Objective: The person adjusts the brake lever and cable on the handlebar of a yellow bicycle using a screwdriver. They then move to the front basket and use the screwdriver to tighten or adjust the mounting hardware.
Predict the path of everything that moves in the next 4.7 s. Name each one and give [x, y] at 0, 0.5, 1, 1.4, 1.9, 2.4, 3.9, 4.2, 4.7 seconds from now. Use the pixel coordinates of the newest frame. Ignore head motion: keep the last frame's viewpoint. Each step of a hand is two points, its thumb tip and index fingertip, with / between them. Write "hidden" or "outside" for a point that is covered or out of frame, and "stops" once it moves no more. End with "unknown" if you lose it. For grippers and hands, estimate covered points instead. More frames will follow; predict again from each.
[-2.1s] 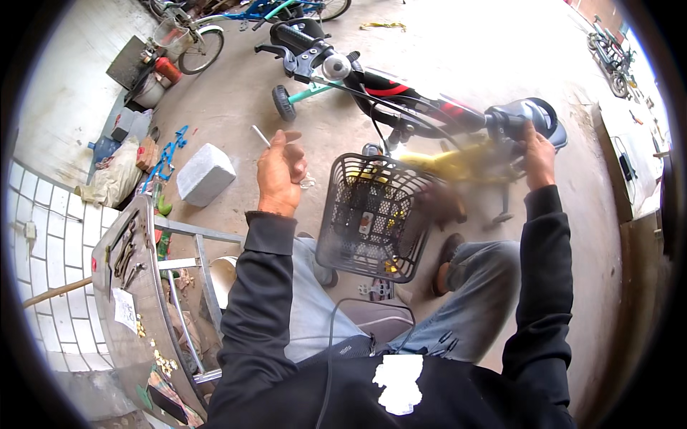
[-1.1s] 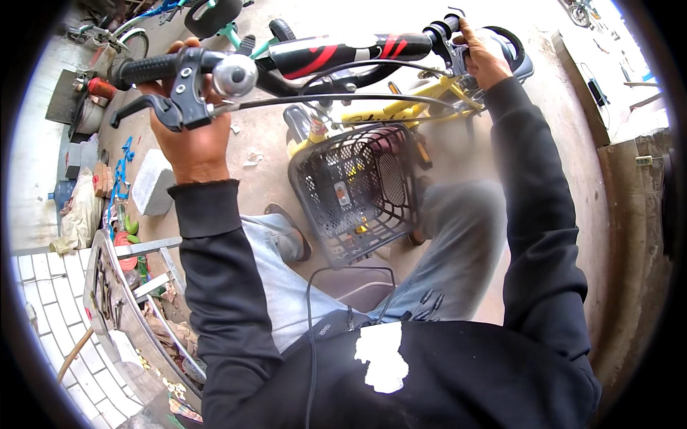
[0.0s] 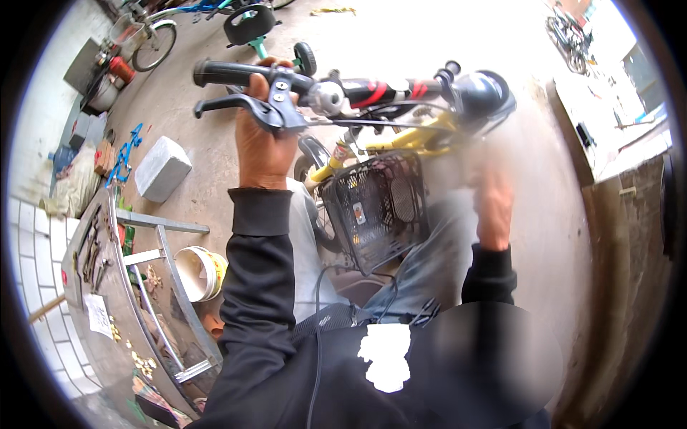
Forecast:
yellow child's bicycle with black basket: [374, 144] [341, 137] [331, 136] [330, 142] [326, 143] [318, 144] [312, 139] [351, 139] [358, 142]
long silver hex key: hidden [497, 118] [357, 66] [352, 80] [334, 99] [327, 105] [396, 20] [371, 35] [335, 46]
smaller silver hex key: hidden hidden [263, 90] [261, 91] [264, 88] [261, 84] [212, 101] [203, 97] [181, 88]
left hand: [246, 80]/[267, 61] [270, 84]/[296, 62] [283, 81]/[307, 67] [284, 83]/[307, 70] [287, 85]/[313, 70] [280, 80]/[315, 72] [239, 69]/[263, 82] [237, 68]/[249, 76] [204, 74]/[210, 63]
right hand: [486, 166]/[475, 169] [498, 145]/[486, 136] [377, 91]/[371, 75] [368, 94]/[365, 81] [344, 123]/[346, 101] [328, 127]/[333, 82] [379, 46]/[381, 37] [368, 46]/[374, 58] [330, 51]/[337, 54]

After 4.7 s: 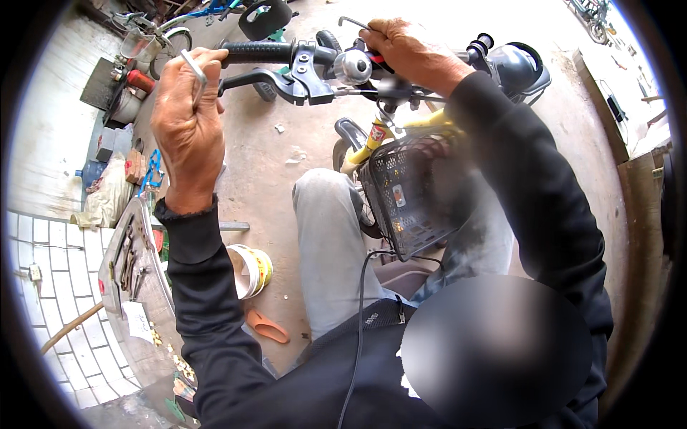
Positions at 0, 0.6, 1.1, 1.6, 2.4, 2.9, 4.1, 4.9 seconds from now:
yellow child's bicycle with black basket: [403, 127] [394, 131] [383, 141] [388, 149] [396, 145] [396, 145] [407, 121] [407, 116]
long silver hex key: [363, 26] [341, 61] [342, 117] [340, 112] [323, 112] [321, 95] [429, 34] [458, 184]
smaller silver hex key: [200, 86] [240, 66] [239, 72] [242, 80] [212, 59] [211, 61] [208, 65] [242, 67]
left hand: [223, 68]/[228, 56] [252, 69]/[256, 67] [253, 71]/[253, 82] [252, 76]/[251, 93] [239, 51]/[253, 70] [236, 48]/[251, 67] [234, 53]/[247, 72] [247, 64]/[283, 84]
right hand: [358, 32]/[366, 35] [345, 75]/[366, 50] [336, 108]/[335, 71] [341, 100]/[345, 80] [319, 101]/[337, 79] [327, 83]/[339, 69] [425, 35]/[433, 20] [462, 176]/[468, 172]

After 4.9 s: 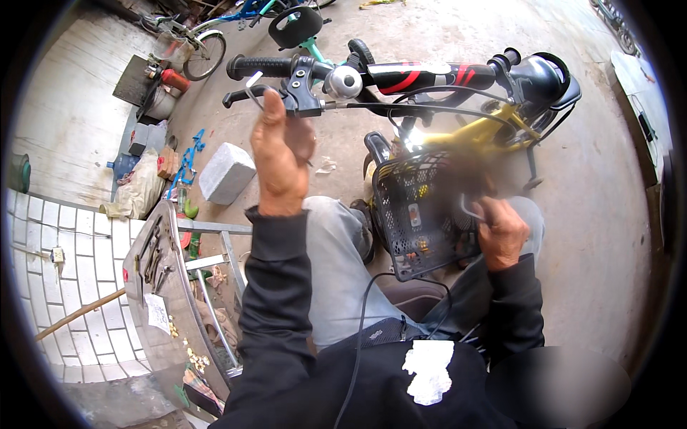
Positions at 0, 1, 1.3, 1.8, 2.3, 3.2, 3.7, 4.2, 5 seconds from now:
long silver hex key: [474, 214] [458, 214] [457, 211] [441, 259] [469, 242] [373, 27] [344, 51] [338, 53] [349, 72]
smaller silver hex key: [255, 99] [355, 139] [354, 141] [349, 137] [347, 126] hidden hidden [312, 102] [311, 98]
left hand: [259, 96]/[297, 114] [306, 84]/[327, 100] [309, 89]/[331, 72] [310, 85]/[328, 81] [304, 80]/[321, 60] [329, 82]/[347, 63] [323, 85]/[344, 62] [323, 83]/[342, 59] [322, 82]/[347, 68]
right hand: [479, 207]/[485, 203] [463, 207]/[470, 207] [461, 205]/[468, 205] [444, 266]/[447, 246] [479, 245]/[468, 250] [397, 40]/[389, 34] [354, 55]/[356, 49] [345, 58]/[353, 51] [345, 89]/[356, 68]

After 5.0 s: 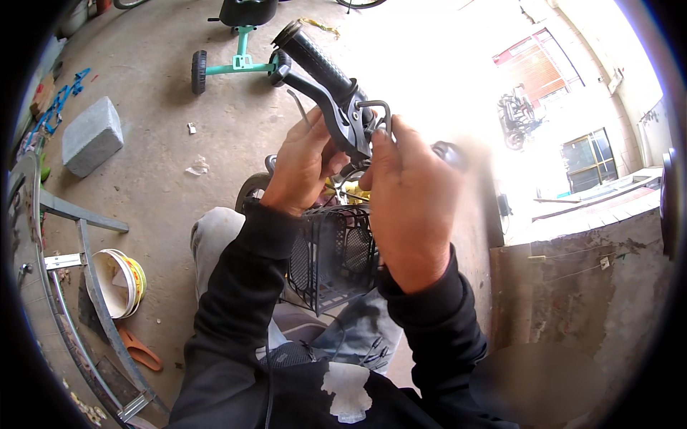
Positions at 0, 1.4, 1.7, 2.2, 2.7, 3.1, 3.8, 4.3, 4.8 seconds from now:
yellow child's bicycle with black basket: [346, 189] [343, 189] [345, 191] [347, 189] [350, 190] [351, 187] [359, 181] stops
long silver hex key: [389, 127] [400, 120] [393, 116] [397, 119] [384, 124] [396, 99] stops
left hand: [336, 107]/[355, 106] [341, 112]/[361, 110] [340, 110]/[358, 109] [337, 108]/[356, 105] [334, 110]/[354, 101] [331, 110]/[351, 107] [320, 110]/[339, 109] [320, 119]/[339, 118] [325, 120]/[344, 115]
right hand: [381, 142]/[390, 124] [394, 128]/[396, 109] [388, 127]/[393, 103] [391, 130]/[395, 103] [395, 143]/[384, 105] [403, 121]/[391, 87] [396, 118]/[385, 89] [398, 111]/[391, 93] [396, 121]/[395, 98]

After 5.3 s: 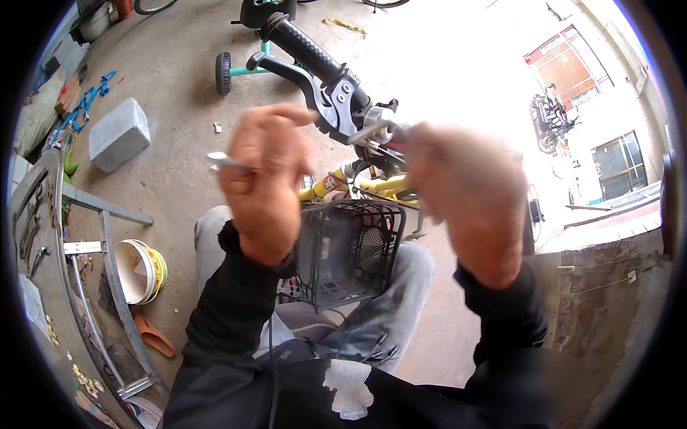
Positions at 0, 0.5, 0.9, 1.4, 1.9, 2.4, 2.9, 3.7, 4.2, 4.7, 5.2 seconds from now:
yellow child's bicycle with black basket: [363, 182] [363, 182] [363, 182] [350, 188] [345, 188] [345, 190] [348, 207] stops
long silver hex key: [386, 129] [396, 209] [416, 170] [398, 148] [398, 139] [391, 140] [368, 136] [317, 172] [295, 96] [280, 74] [399, 39]
smaller silver hex key: [236, 163] [285, 161] [233, 131] [263, 118] [272, 118] [272, 119] [291, 251] [282, 148] [234, 95] [213, 63] [187, 91]
left hand: [275, 118]/[307, 120] [348, 155]/[349, 162] [274, 106]/[301, 123] [311, 108]/[314, 83] [324, 111]/[334, 87] [324, 112]/[334, 87] [337, 202]/[340, 168] [341, 159]/[351, 121] [326, 101]/[328, 75] [305, 87]/[316, 60] [264, 69]/[281, 61]
right hand: [414, 165]/[410, 138] [400, 237]/[396, 207] [422, 226]/[431, 186] [399, 187]/[409, 151] [399, 180]/[409, 145] [390, 179]/[399, 148] [367, 169]/[377, 136] [345, 145]/[308, 144] [378, 88]/[380, 65] [363, 75]/[362, 67] [386, 44]/[390, 37]

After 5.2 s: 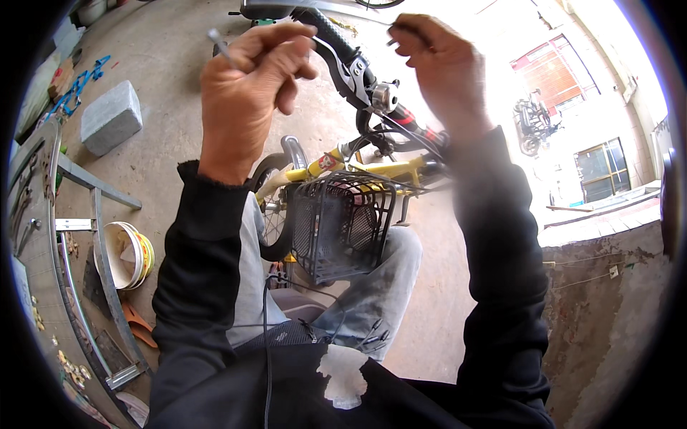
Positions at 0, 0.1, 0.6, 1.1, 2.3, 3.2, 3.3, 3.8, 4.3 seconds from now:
yellow child's bicycle with black basket: [357, 165] [357, 165] [357, 165] [363, 160] [352, 154] [349, 155] [349, 155] [350, 154] [341, 154]
long silver hex key: [406, 32] [397, 13] [423, 71] [429, 77] [412, 31] [417, 41] [414, 39] [437, 46] [436, 42]
smaller silver hex key: [224, 50] [221, 74] [272, 79] [281, 75] [297, 62] [301, 65] [299, 65] [302, 64] [304, 62]
left hand: [300, 40]/[311, 38] [265, 48]/[290, 51] [292, 58]/[322, 66] [319, 59]/[325, 68] [340, 49]/[342, 56] [346, 50]/[343, 69] [346, 51]/[342, 67] [341, 46]/[345, 69] [347, 44]/[349, 69]
right hand: [395, 35]/[398, 30] [406, 32]/[405, 33] [478, 88]/[468, 93] [486, 90]/[477, 97] outside [499, 7]/[481, 3] [501, 7]/[479, 1] [516, 51]/[489, 35] [522, 56]/[489, 19]

